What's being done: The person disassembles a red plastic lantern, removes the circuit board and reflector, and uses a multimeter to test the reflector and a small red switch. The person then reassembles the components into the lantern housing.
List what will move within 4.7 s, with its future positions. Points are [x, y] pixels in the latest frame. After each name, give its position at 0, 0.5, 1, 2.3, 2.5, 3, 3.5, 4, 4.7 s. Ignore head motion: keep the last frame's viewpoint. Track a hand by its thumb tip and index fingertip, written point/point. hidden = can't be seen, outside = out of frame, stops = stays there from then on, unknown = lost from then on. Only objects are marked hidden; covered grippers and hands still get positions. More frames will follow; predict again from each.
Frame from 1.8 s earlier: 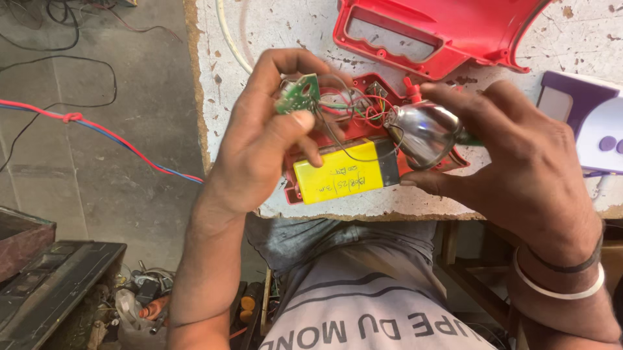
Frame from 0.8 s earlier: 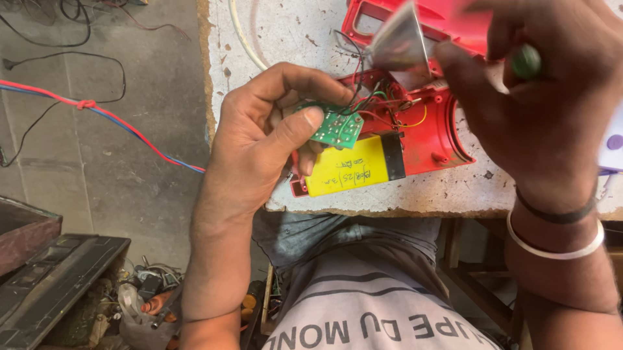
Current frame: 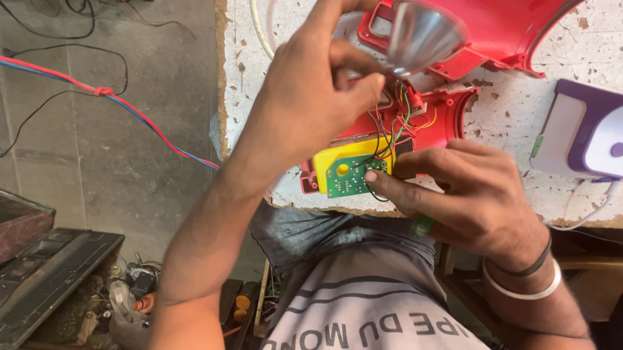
silver cone reflector: [423, 37] [427, 55] [272, 86] [251, 166] [240, 162] [305, 145] [348, 237] [330, 209] [304, 211]
green and tan circuit board: [355, 176] [358, 190] [378, 157] stops
green-handled screwdriver: [422, 225] [412, 252] [497, 178] [484, 129] [501, 143] [459, 227] [482, 239] [477, 253] [518, 235]
small red switch: [414, 99] [414, 99] [414, 99] [410, 89] [416, 107] [410, 191] [421, 198] [405, 198] [448, 207]
left hand: [379, 87]/[365, 7] [421, 95]/[408, 16] [318, 133]/[236, 4] [291, 206]/[218, 96] [280, 198]/[209, 97] [354, 171]/[268, 86] [412, 220]/[365, 204] [393, 205]/[372, 195] [363, 224]/[339, 188]
right hand: [394, 206]/[374, 180] [382, 218]/[371, 202] [438, 139]/[448, 91] [413, 129]/[422, 69] [431, 127]/[434, 100] [409, 192]/[433, 181] [409, 201]/[447, 187] [414, 198]/[419, 194] [455, 208]/[486, 200]

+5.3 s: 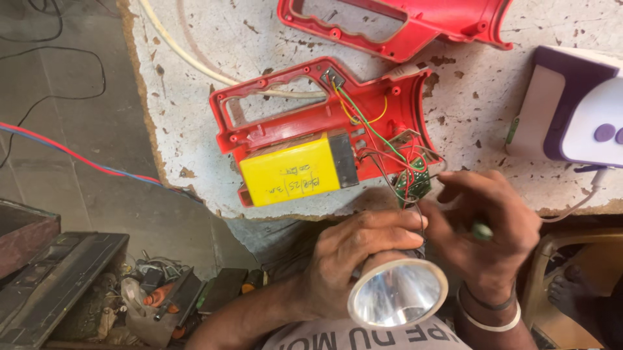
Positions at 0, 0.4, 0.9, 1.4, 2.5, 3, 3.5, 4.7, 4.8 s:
silver cone reflector: [397, 290] [344, 285] [271, 171] [374, 35] stops
green and tan circuit board: [413, 182] [418, 186] [457, 171] [453, 177] [456, 182] [471, 173] [480, 163] [477, 163] [470, 170]
green-handled screwdriver: [481, 231] [461, 232] [531, 201] [522, 197] [520, 207] [537, 201] [550, 191] [546, 192] [539, 198]
red lantern housing half with wiring: [326, 122] [326, 122] [326, 122] [326, 122] [318, 120] [324, 116] [328, 106] stops
left hand: [412, 276]/[403, 244] [387, 269]/[364, 230] [344, 212]/[260, 118] [335, 158]/[269, 107] [399, 143]/[374, 120] [402, 139]/[384, 129] [385, 185]/[352, 181] [430, 211]/[417, 180] [432, 217]/[414, 160]
right hand: [422, 200]/[452, 173] [410, 208]/[452, 172] [496, 178]/[471, 162] [488, 180]/[459, 164] [486, 198]/[455, 178] [501, 192]/[473, 165] [522, 171]/[496, 155] [512, 179]/[495, 146] [506, 184]/[496, 152]

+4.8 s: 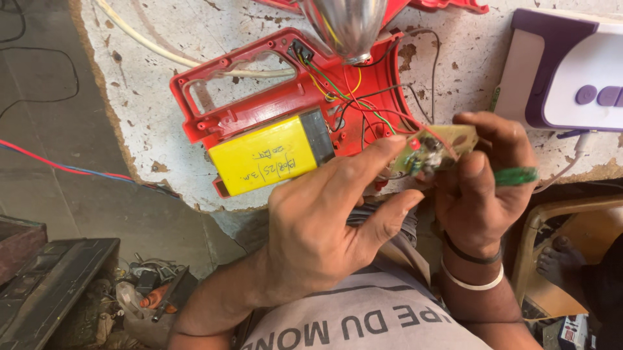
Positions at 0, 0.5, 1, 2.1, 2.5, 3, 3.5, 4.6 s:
green and tan circuit board: [435, 150] [399, 182] [393, 183] [439, 141] [453, 126] [464, 120] [474, 123] [469, 120]
green-handled screwdriver: [514, 176] [443, 247] [428, 250] [511, 179] [525, 164] [533, 160] [541, 167] [537, 166]
thin red wire: [399, 114] [399, 114] [366, 144] [379, 149] [337, 140] [292, 131] [370, 160] hidden
left hand: [406, 201]/[383, 144] [387, 193]/[373, 154] [371, 190]/[375, 158] [394, 191]/[363, 144] [362, 180]/[346, 160] [266, 156]/[251, 136] [363, 235]/[349, 185] unknown
right hand: [481, 164]/[472, 133] [393, 194]/[409, 190] [381, 198]/[396, 203] [477, 161]/[460, 152] [497, 143]/[478, 132] [511, 136]/[482, 134] [520, 140]/[495, 138] [511, 137]/[484, 133]

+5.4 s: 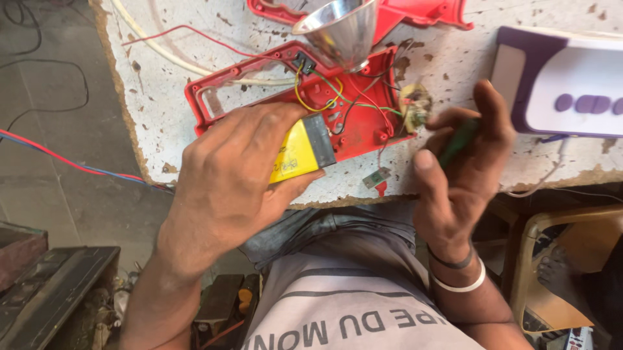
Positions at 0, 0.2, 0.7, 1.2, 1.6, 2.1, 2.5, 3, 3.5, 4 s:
green-handled screwdriver: [458, 143] [468, 145] [503, 154] stops
yellow battery: [287, 151] [279, 152] [251, 143] [271, 201] [278, 210] stops
left hand: [313, 178]/[300, 110] [295, 179]/[290, 106] [266, 172]/[269, 97] [326, 229]/[261, 201] [327, 274]/[326, 263] outside/[282, 340] [154, 211]/[181, 201] [41, 235]/[80, 234] outside outside
right hand: [429, 154]/[483, 110] [429, 144]/[479, 85] [419, 169]/[452, 149] [384, 274]/[384, 281] [380, 257]/[376, 250] [322, 255]/[333, 258] [261, 246]/[271, 243] [5, 242]/[21, 232] outside outside

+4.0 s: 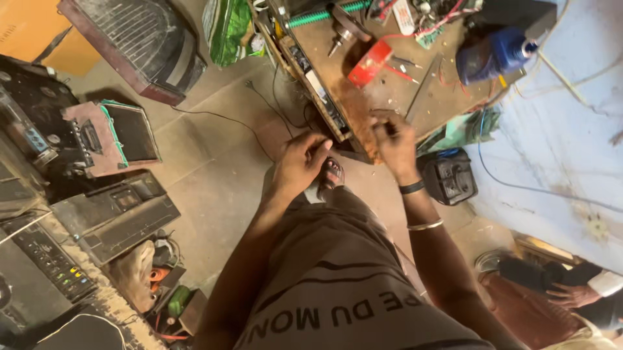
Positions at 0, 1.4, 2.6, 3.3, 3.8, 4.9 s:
grey digital multimeter: hidden [334, 198] outside outside outside outside
red and black test probes: hidden [356, 240] outside hidden hidden outside
left hand: [328, 138]/[324, 136] [333, 228]/[355, 173] outside outside outside outside
right hand: [372, 118]/[369, 110] [365, 226]/[370, 197] outside [233, 307]/[242, 307] [215, 341]/outside outside

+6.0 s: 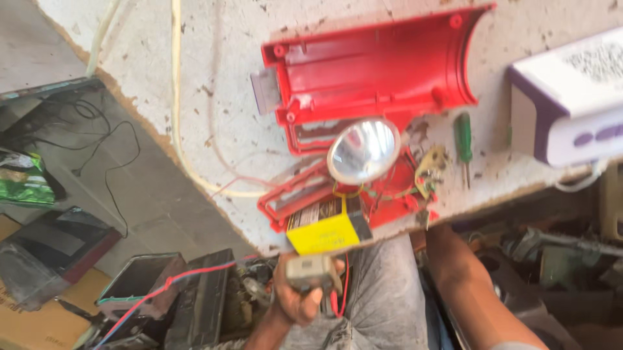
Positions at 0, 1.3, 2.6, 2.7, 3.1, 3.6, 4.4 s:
grey digital multimeter: [311, 275] [350, 279] [236, 321] [246, 343] [214, 337] [276, 297] [267, 274]
red and black test probes: hidden hidden hidden [407, 164] [397, 262] [384, 239] [491, 238]
left hand: [318, 287]/[316, 258] [360, 287]/[331, 275] [252, 326]/[222, 316] [255, 336]/[217, 337] [233, 344]/[197, 338] [290, 308]/[248, 293] [276, 284]/[239, 279]
right hand: [406, 163]/[410, 160] [385, 143]/[387, 142] [409, 158]/[408, 156] [404, 169]/[402, 165] [396, 270]/[395, 265] [380, 248]/[383, 246] [593, 265]/[507, 242]

